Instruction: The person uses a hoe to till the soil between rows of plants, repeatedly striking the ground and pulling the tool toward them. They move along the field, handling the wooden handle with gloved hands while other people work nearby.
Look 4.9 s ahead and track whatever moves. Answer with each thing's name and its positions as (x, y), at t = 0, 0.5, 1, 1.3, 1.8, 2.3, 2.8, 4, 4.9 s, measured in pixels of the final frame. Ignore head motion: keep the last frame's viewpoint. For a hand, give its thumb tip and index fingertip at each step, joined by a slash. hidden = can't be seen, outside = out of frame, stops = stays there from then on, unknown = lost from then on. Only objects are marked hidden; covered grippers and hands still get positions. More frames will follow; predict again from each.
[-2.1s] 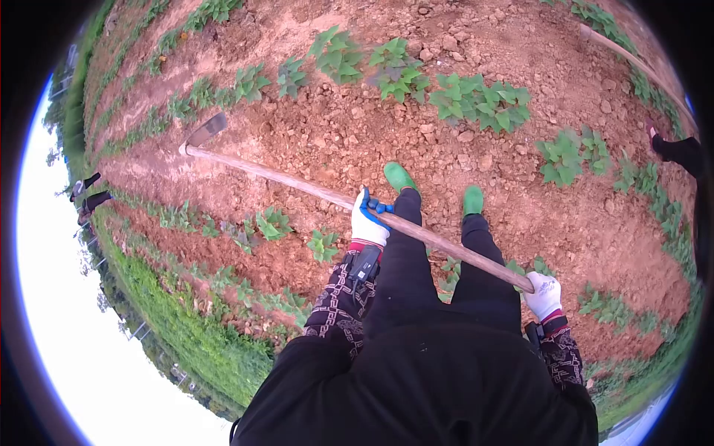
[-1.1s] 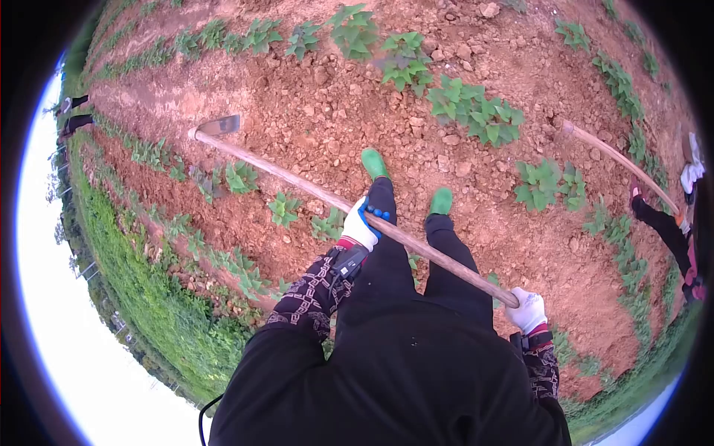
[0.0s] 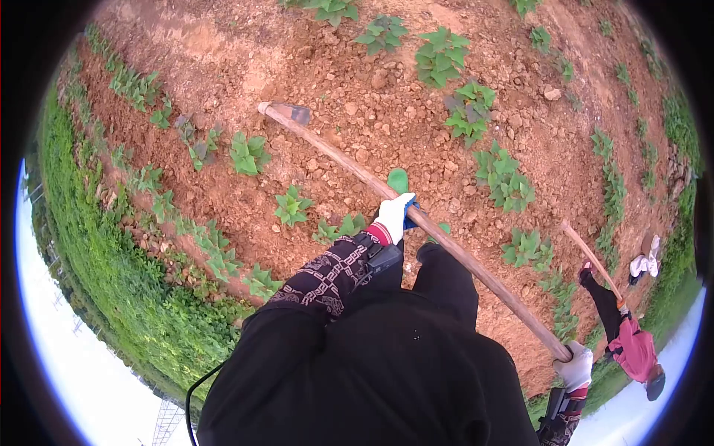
long wooden-handled hoe with flat blade: (390, 195) (372, 179) (363, 195) (348, 190) (332, 188) (325, 198) (349, 207) (379, 220) (372, 222)
left hand: (412, 195)/(412, 201) (407, 176)/(409, 181) (395, 172)/(398, 176) (388, 164)/(390, 171) (382, 157)/(382, 164) (373, 158)/(376, 164) (368, 158)/(365, 163) (374, 186)/(379, 192) (357, 189)/(360, 198)
right hand: (559, 361)/(567, 355) (580, 358)/(588, 350) (577, 375)/(584, 360) (578, 381)/(586, 368) (576, 393)/(587, 382) (568, 400)/(583, 382) (573, 392)/(586, 376) (647, 273)/(653, 271) (620, 267)/(627, 262)

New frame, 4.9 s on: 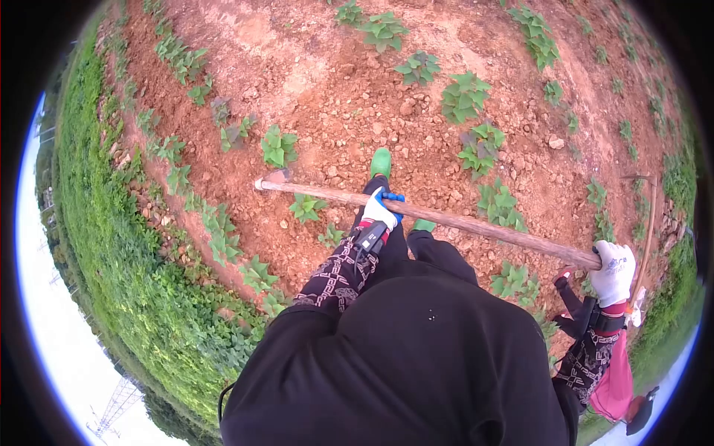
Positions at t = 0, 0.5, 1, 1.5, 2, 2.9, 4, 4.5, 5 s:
long wooden-handled hoe with flat blade: (396, 207) (334, 230) (406, 213) (427, 218) (420, 224) (366, 242) (336, 233) (349, 217) (376, 216)
left hand: (381, 188)/(383, 196) (294, 207)/(296, 216) (386, 191)/(388, 198) (385, 190)/(386, 198) (376, 191)/(377, 198) (359, 196)/(360, 200) (321, 213)/(324, 217) (329, 193)/(333, 200) (365, 199)/(369, 202)
right hand: (593, 259)/(598, 253) (501, 259)/(501, 253) (585, 287)/(588, 282) (588, 291)/(589, 284) (588, 299)/(590, 293) (576, 340)/(580, 340) (532, 263)/(534, 256) (549, 273)/(551, 268) (596, 254)/(599, 248)

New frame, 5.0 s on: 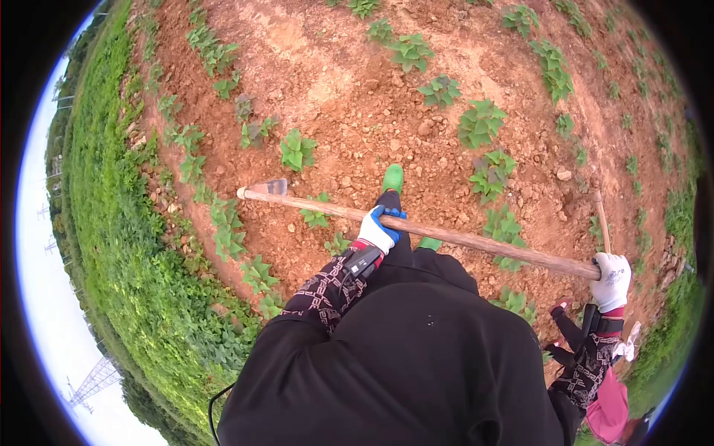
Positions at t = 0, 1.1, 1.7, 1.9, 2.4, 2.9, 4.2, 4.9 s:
long wooden-handled hoe with flat blade: (393, 222) (383, 211) (369, 223) (361, 232) (362, 242) (362, 248) (378, 252) (385, 244)
left hand: (381, 208)/(385, 211) (357, 189)/(366, 192) (342, 194)/(338, 197) (341, 204)/(336, 199) (342, 204)/(338, 203) (346, 205)/(342, 205) (357, 203)/(354, 210) (360, 203)/(353, 211)
right hand: (595, 272)/(598, 265) (535, 253)/(535, 250) (489, 295)/(506, 273) (479, 314)/(490, 296) (479, 327)/(485, 312) (477, 330)/(484, 315) (493, 322)/(500, 308) (496, 307)/(503, 292)

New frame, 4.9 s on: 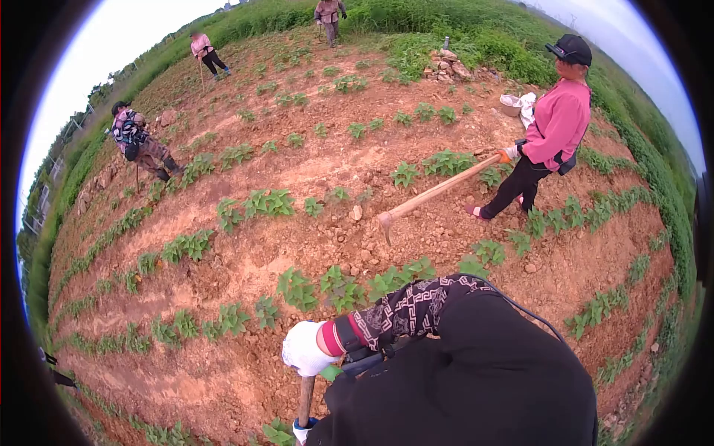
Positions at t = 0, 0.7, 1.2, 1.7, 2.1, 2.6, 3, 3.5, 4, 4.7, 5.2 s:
long wooden-handled hoe with flat blade: (305, 413) (303, 410) (305, 409) (306, 408) (306, 408) (308, 408) (305, 408) (288, 415) (241, 420) (223, 430) (237, 437)
left hand: (303, 412)/(309, 418) (299, 416)/(302, 419) (301, 415)/(304, 419) (301, 415)/(304, 417) (302, 415)/(304, 417) (305, 412)/(310, 418) (300, 413)/(306, 419) (291, 417)/(295, 420) (269, 419)/(274, 419) (252, 424)/(259, 426) (263, 432)/(268, 431)
right hand: (304, 371)/(303, 361) (304, 362)/(307, 354) (310, 359)/(313, 352) (312, 357)/(317, 350) (312, 356)/(316, 348) (313, 355)/(316, 348) (309, 354)/(311, 348) (272, 356)/(278, 348) (184, 353)/(188, 345) (152, 365)/(150, 358) (183, 377)/(175, 366)

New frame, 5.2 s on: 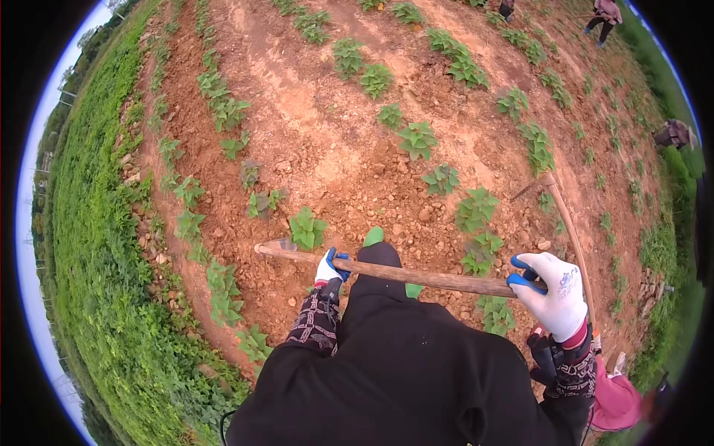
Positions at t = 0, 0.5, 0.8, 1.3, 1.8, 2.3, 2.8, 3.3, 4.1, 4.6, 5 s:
long wooden-handled hoe with flat blade: (351, 265) (350, 257) (295, 216) (339, 209) (358, 227) (285, 148) (337, 187) (322, 181) (386, 242) (374, 244) (358, 201)
left hand: (332, 248)/(336, 253) (341, 248)/(341, 253) (272, 195)/(274, 202) (326, 192)/(327, 199) (369, 229)/(369, 234) (267, 125)/(266, 134) (350, 194)/(349, 201) (319, 168)/(317, 173) (392, 243)/(393, 250) (385, 245)/(384, 250) (336, 173)/(333, 184)
right hand: (521, 279)/(528, 257) (525, 307)/(525, 299) (457, 286)/(458, 278) (467, 299)/(472, 294) (503, 342)/(505, 334) (402, 239)/(403, 233) (458, 299)/(466, 298) (437, 279)/(438, 271) (511, 355)/(514, 349) (497, 358)/(498, 353) (466, 308)/(467, 299)

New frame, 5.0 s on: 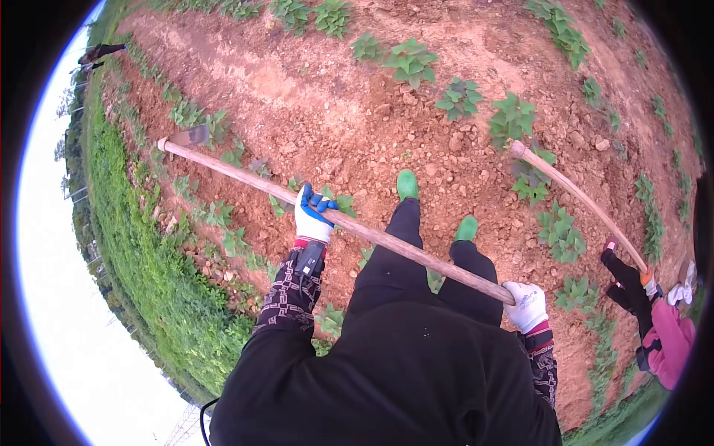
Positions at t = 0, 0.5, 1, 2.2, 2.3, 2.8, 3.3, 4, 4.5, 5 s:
long wooden-handled hoe with flat blade: (337, 217) (422, 223) (365, 198) (327, 176) (326, 184) (267, 164) (389, 209) (339, 192) (380, 194) (392, 216)
left hand: (305, 185)/(307, 202) (440, 218)/(440, 228) (366, 184)/(363, 193) (354, 175)/(352, 185) (349, 180)/(348, 189) (277, 148)/(278, 157) (402, 202)/(404, 209) (349, 181)/(350, 190) (387, 181)/(388, 192) (408, 212)/(406, 218)
right hand: (507, 301)/(507, 290) (584, 358)/(587, 353) (507, 314)/(511, 305) (487, 306)/(494, 301) (483, 306)/(491, 301) (438, 251)/(442, 243) (504, 340)/(508, 333) (495, 302)/(499, 294) (526, 331)/(533, 323) (563, 346)/(567, 340)

